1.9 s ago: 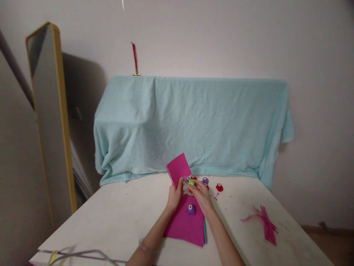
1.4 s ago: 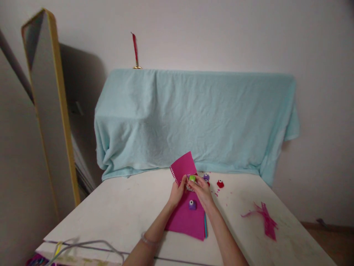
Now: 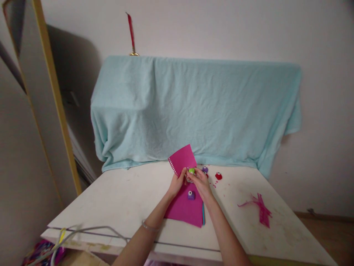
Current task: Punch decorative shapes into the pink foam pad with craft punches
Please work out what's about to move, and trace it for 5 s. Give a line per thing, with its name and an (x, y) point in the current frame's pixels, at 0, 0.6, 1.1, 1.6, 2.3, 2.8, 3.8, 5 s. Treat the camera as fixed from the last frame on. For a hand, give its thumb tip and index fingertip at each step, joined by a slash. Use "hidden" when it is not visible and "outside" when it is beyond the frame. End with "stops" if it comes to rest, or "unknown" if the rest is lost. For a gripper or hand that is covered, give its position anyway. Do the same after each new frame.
left hand: (185, 169)/(188, 178) (185, 169)/(188, 177) (185, 169)/(188, 177) (185, 169)/(188, 177) (186, 170)/(188, 179) (188, 170)/(188, 180) (188, 172)/(189, 181) (184, 168)/(185, 168)

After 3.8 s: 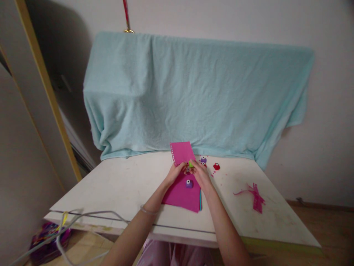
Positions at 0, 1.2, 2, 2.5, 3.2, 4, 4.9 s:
left hand: (187, 162)/(188, 170) (182, 158)/(184, 158) (185, 159)/(185, 162) (183, 158)/(183, 163) (184, 159)/(183, 164) (187, 161)/(187, 161) (187, 162)/(188, 168)

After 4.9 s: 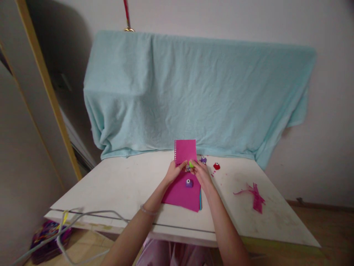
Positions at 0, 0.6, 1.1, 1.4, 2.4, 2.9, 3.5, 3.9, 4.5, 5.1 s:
left hand: (187, 161)/(188, 168) (189, 162)/(189, 169) (189, 163)/(189, 170) (194, 166)/(193, 174) (193, 164)/(192, 169) (186, 157)/(191, 168) (183, 156)/(185, 165) (183, 157)/(185, 165) (186, 159)/(186, 168) (186, 160)/(188, 165)

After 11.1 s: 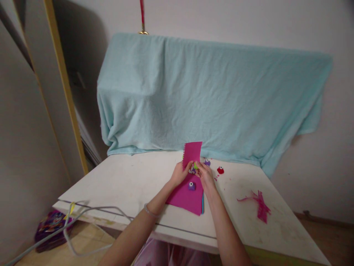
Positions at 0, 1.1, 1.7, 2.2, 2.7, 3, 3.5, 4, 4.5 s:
small pink foam sheet with punched edge: (192, 154) (192, 154) (193, 154) (189, 153) (185, 153) (185, 154) (185, 153) (181, 152) (180, 154)

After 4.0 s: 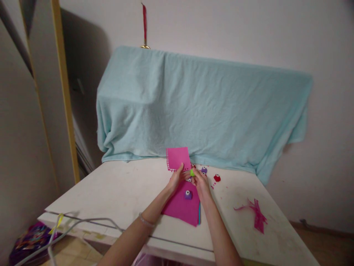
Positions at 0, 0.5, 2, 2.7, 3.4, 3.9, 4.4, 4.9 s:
left hand: (184, 163)/(192, 169) (183, 165)/(184, 176) (185, 166)/(186, 176) (186, 167)/(188, 177) (189, 169)/(188, 179) stops

